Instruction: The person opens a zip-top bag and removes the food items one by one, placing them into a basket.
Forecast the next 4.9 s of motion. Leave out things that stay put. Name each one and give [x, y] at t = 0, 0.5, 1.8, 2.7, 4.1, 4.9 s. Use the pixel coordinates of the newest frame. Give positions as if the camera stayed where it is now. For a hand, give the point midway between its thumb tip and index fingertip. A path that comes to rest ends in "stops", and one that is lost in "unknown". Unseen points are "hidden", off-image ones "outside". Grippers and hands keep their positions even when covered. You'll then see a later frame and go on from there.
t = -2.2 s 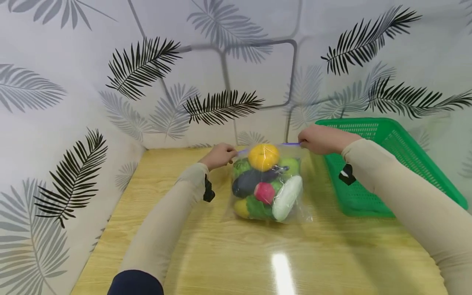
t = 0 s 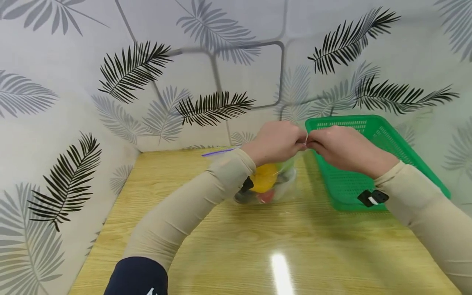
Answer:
clear zip-top bag: [267, 175] [263, 173] [261, 168] stops
yellow pumpkin: [264, 178] [264, 178] [264, 178] [264, 178] [311, 114] [356, 170]
left hand: [297, 148] [268, 147] [217, 147] [226, 163] [239, 166] [242, 166]
right hand: [303, 148] [303, 148] [303, 145] [260, 152] [311, 111] [350, 162]

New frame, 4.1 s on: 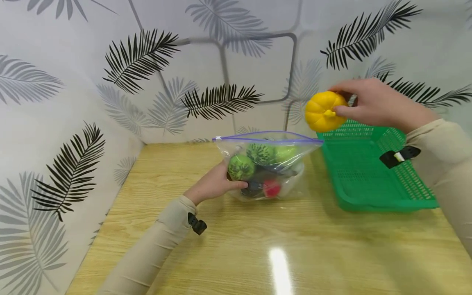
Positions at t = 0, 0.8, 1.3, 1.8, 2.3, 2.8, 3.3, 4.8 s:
yellow pumpkin: [326, 111] [367, 171] stops
small green striped melon: [260, 153] [260, 153] [260, 153] [260, 153] [261, 150] [257, 152] [258, 149] [360, 180]
right hand: [322, 108] [357, 161] [313, 130] [266, 144] [260, 151] [254, 154] [255, 149] [348, 173]

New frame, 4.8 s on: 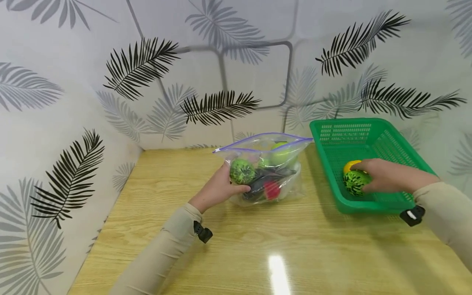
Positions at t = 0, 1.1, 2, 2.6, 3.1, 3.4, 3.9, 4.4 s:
small green striped melon: [357, 182] [357, 192] stops
green pear: [280, 153] [280, 153] [273, 156] [274, 146] [311, 128] [345, 132] [355, 162] [346, 172]
right hand: [345, 176] [269, 147] [275, 156] [268, 146] [305, 127] [337, 131] [344, 156] [336, 165]

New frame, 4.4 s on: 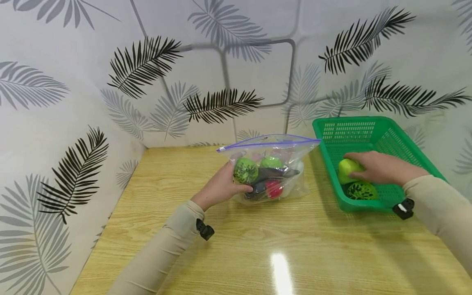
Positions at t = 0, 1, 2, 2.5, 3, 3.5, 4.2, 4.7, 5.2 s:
green pear: [349, 170] [342, 170] [337, 163] stops
small green striped melon: [246, 171] [246, 171] [246, 171] [246, 171] [246, 171] [246, 171] [246, 171] [251, 165] [302, 132]
right hand: [338, 164] [339, 163] [332, 168] [318, 149] [281, 144] [263, 156] [244, 167] [250, 162] [299, 134]

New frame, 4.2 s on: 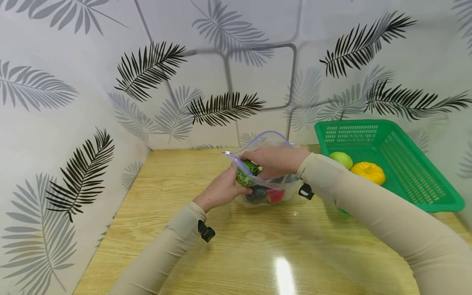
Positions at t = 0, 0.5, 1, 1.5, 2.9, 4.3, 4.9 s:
small green striped melon: [248, 172] [252, 166] [303, 134] [350, 166] hidden [349, 183] [349, 183]
dark purple eggplant: [273, 176] [273, 176] [273, 176] [273, 176] [273, 176] [276, 150] [369, 143]
right hand: [246, 168] [252, 164] [300, 136] [342, 163] [268, 163] [279, 147] [371, 142]

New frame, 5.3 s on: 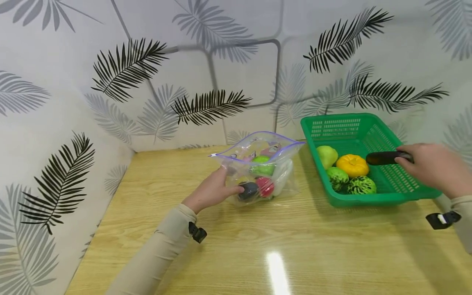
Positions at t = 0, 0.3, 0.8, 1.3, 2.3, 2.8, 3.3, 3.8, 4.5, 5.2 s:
dark purple eggplant: [389, 157] [384, 168] [367, 176] stops
bumpy light green custard apple: [263, 166] [263, 166] [263, 166] [263, 166] [257, 166] [257, 155] [315, 134] [344, 151] [341, 153] [339, 155]
right hand: [385, 156] [380, 166] [342, 158] [261, 156] [256, 163] [257, 153] [312, 132] [334, 144] [286, 148] [269, 168]

